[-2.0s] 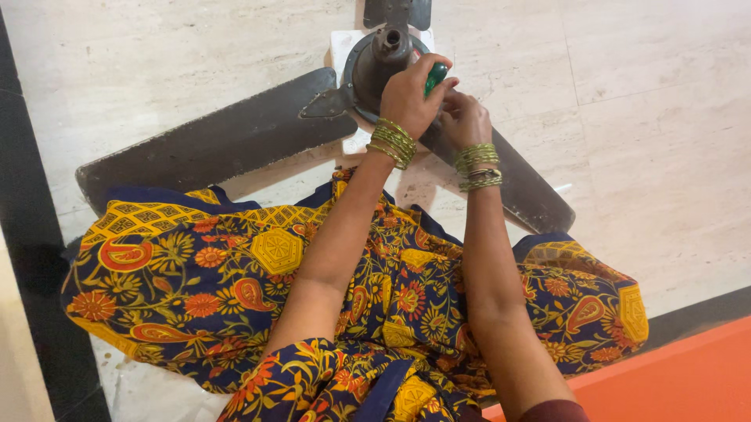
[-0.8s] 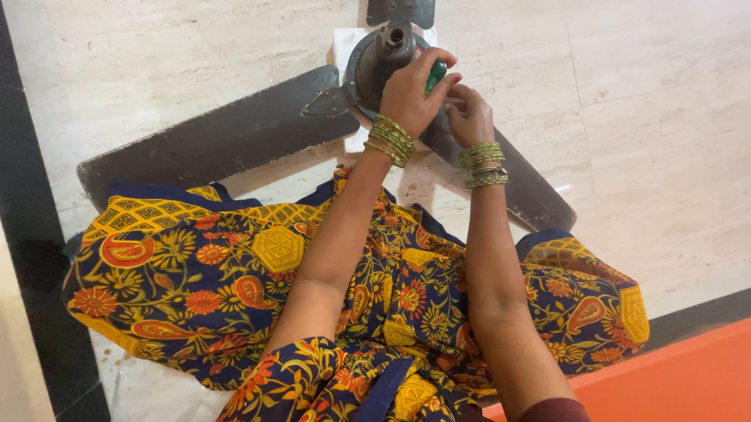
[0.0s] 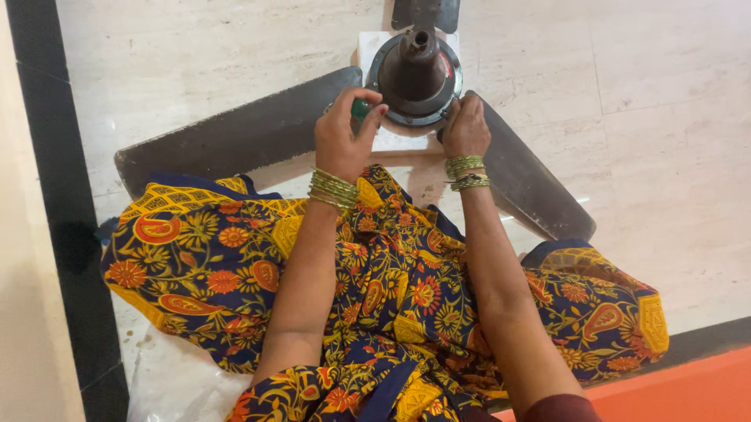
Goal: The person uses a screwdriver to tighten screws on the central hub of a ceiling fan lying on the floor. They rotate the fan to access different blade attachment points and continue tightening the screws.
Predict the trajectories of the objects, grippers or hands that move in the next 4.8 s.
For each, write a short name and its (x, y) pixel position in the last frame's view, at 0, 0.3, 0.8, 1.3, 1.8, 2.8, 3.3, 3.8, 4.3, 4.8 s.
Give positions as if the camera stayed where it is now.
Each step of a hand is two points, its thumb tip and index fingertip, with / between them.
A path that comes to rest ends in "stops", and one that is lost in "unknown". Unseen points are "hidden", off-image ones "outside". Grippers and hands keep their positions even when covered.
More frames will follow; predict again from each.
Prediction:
green-handled screwdriver: (360, 109) (358, 104) (361, 106) (360, 110) (371, 111) (385, 121) (390, 131) (390, 156) (373, 149) (384, 160)
dark brown ceiling fan: (413, 77) (413, 77) (413, 77) (413, 77) (413, 77) (413, 77) (413, 77) (417, 64) (407, 60) (401, 79)
dark brown fan blade: (526, 176) (526, 176) (526, 176) (526, 176) (533, 179) (533, 202) (534, 203) (525, 167) stops
left hand: (384, 107)/(373, 99) (381, 98)/(369, 92) (383, 98)/(371, 91) (381, 101)/(369, 95) (394, 106)/(381, 98) (406, 119)/(396, 111) (410, 122)/(401, 119) (382, 117)/(382, 119) (360, 111)/(359, 113) (372, 120)/(371, 124)
right hand: (455, 101)/(462, 103) (400, 149)/(403, 146) (368, 172)/(371, 169) (368, 181)/(374, 189) (446, 153)/(468, 113) (478, 181)/(517, 145) (490, 145)/(505, 131) (462, 69)/(468, 59) (450, 68)/(449, 73) (444, 92)/(454, 100)

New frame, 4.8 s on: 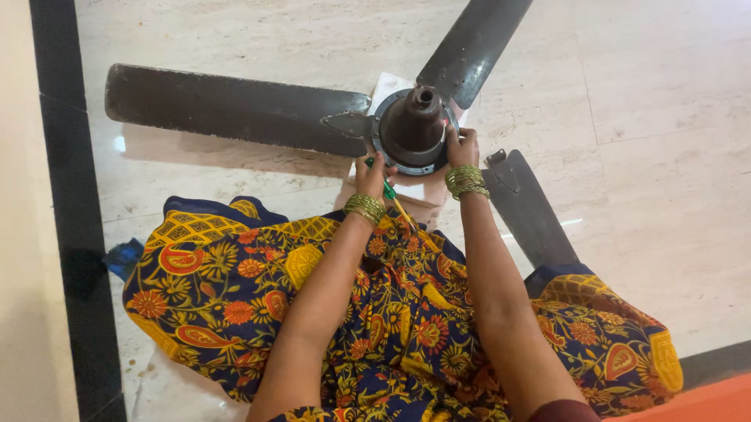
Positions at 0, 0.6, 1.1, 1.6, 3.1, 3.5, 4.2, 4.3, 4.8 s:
green-handled screwdriver: (390, 191) (412, 225) (417, 223) (419, 219) (465, 165) (477, 164) (467, 168) (471, 156) (456, 134)
dark brown ceiling fan: (414, 128) (412, 120) (413, 126) (413, 129) (405, 160) (407, 157) (411, 148) (409, 145) (407, 136)
left hand: (379, 153)/(378, 156) (408, 186)/(395, 189) (411, 185)/(394, 183) (413, 181)/(394, 181) outside outside (412, 196)/(367, 142) (412, 179)/(365, 140) (409, 181)/(365, 139)
right hand: (449, 127)/(459, 134) (465, 80)/(469, 91) (479, 144)/(478, 154) (453, 185)/(443, 196) (462, 171)/(459, 164) (469, 169)/(468, 171) (458, 170)/(470, 175) (463, 158)/(471, 163) (446, 140)/(452, 148)

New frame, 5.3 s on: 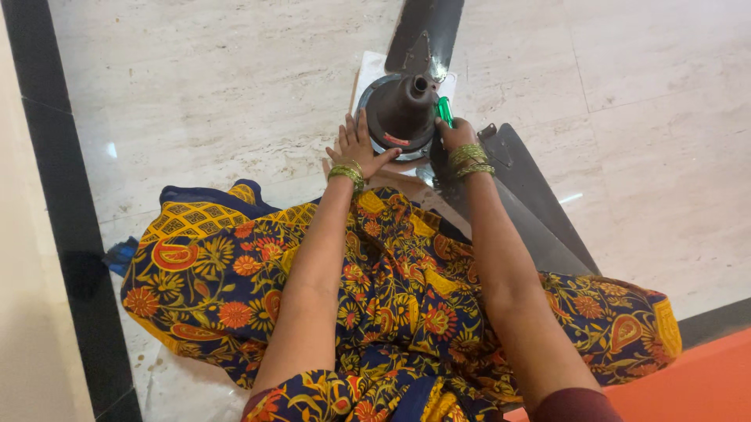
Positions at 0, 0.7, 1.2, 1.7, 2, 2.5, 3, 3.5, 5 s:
green-handled screwdriver: (446, 116) (514, 121) (491, 133) (484, 132) (487, 130) (487, 127) (477, 121) (472, 123) (479, 119)
dark brown ceiling fan: (400, 114) (407, 112) (414, 127) stops
left hand: (400, 155)/(361, 109) (402, 150)/(360, 109) (433, 211)/(421, 169) (442, 218)/(440, 173) (444, 218)/(441, 173) (440, 192)/(431, 157) (431, 161)/(432, 145) (481, 133)/(499, 105) (485, 127)/(497, 104)
right hand: (439, 120)/(447, 131) (518, 114)/(523, 108) (490, 129)/(508, 118) (482, 127)/(498, 119) (486, 125)/(501, 119) (483, 123)/(514, 113) (468, 120)/(491, 107) (461, 139)/(463, 131) (470, 129)/(485, 84)

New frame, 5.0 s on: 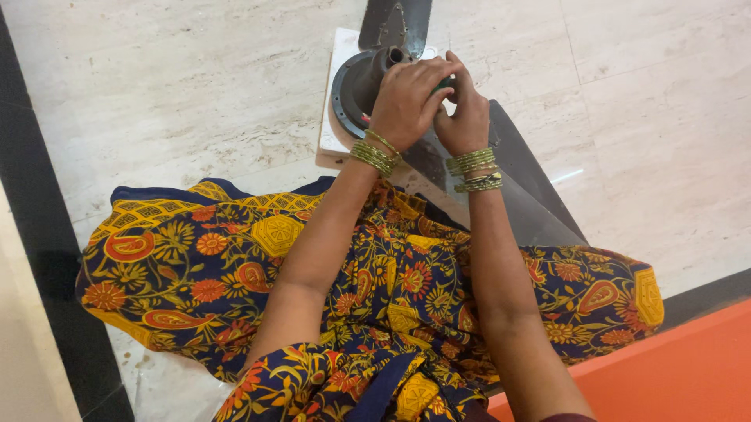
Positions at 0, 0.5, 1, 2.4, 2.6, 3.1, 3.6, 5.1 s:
green-handled screwdriver: (445, 86) (446, 85) (442, 85) (434, 88) (436, 85) (433, 84) (429, 87) (463, 90)
left hand: (448, 90)/(457, 66) (447, 91)/(458, 58) (446, 90)/(453, 61) (450, 92)/(452, 63) (450, 90)/(452, 64) (451, 87)/(450, 62) (447, 86)/(447, 65) (411, 124)/(411, 121)
right hand: (440, 100)/(449, 52) (438, 101)/(457, 45) (438, 103)/(446, 47) (441, 106)/(454, 48) (442, 96)/(448, 46) (434, 92)/(447, 50) (431, 100)/(450, 46) (463, 92)/(488, 44)

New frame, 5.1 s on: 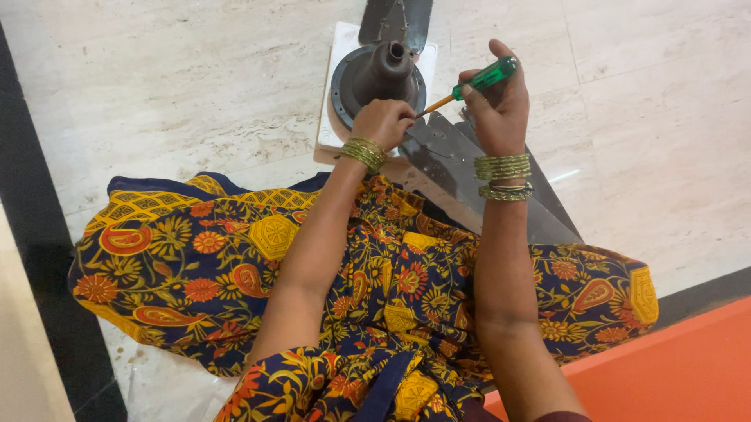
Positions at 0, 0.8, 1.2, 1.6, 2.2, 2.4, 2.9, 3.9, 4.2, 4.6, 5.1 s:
green-handled screwdriver: (467, 88) (439, 92) (439, 94) (438, 95) (439, 94) (437, 94) (428, 95) (441, 94) stops
left hand: (411, 121)/(412, 118) (333, 162)/(324, 153) (351, 130)/(343, 125) (358, 126)/(348, 117) (362, 127)/(356, 117) (383, 111)/(381, 96) (430, 101)/(439, 79) (412, 78)/(410, 57) (410, 79)/(408, 60) (408, 79)/(406, 62) (411, 85)/(410, 65)
right hand: (467, 90)/(494, 42) (431, 93)/(446, 78) (431, 94)/(447, 78) (430, 95)/(444, 80) (432, 95)/(446, 79) (428, 96)/(439, 81) (424, 110)/(431, 99) (419, 99)/(448, 97) (420, 93)/(451, 96) (420, 93)/(450, 95) (420, 91)/(442, 93)

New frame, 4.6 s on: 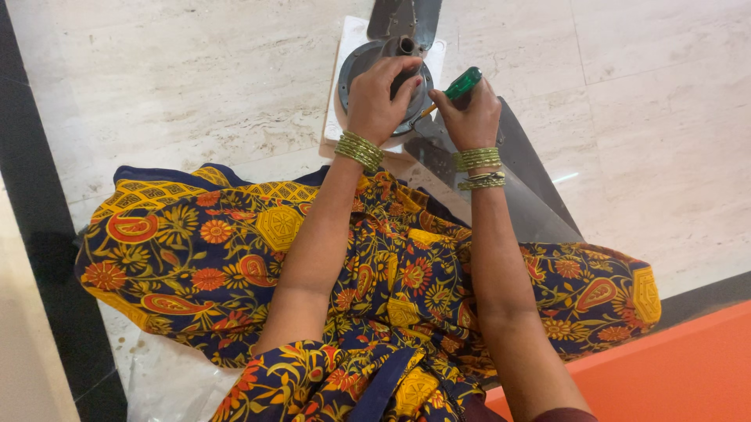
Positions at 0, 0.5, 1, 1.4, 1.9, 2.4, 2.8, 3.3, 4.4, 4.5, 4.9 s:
green-handled screwdriver: (452, 91) (450, 90) (456, 92) (452, 89) (443, 86) (440, 81) (441, 80) (456, 84) stops
left hand: (419, 78)/(417, 60) (422, 83)/(422, 64) (414, 78)/(413, 61) (422, 85)/(423, 56) (443, 96)/(456, 62) (442, 88)/(451, 64) (444, 87)/(444, 65) (438, 79)/(442, 44) (437, 83)/(442, 54) (435, 82)/(439, 54) (433, 85)/(436, 58)
right hand: (430, 92)/(460, 95) (430, 90)/(451, 93) (438, 88)/(461, 96) (432, 89)/(454, 90) (435, 101)/(439, 88) (431, 100)/(439, 81) (435, 94)/(441, 80) (441, 88)/(462, 81) (443, 85)/(467, 88) (442, 84)/(465, 89) (437, 84)/(463, 92)

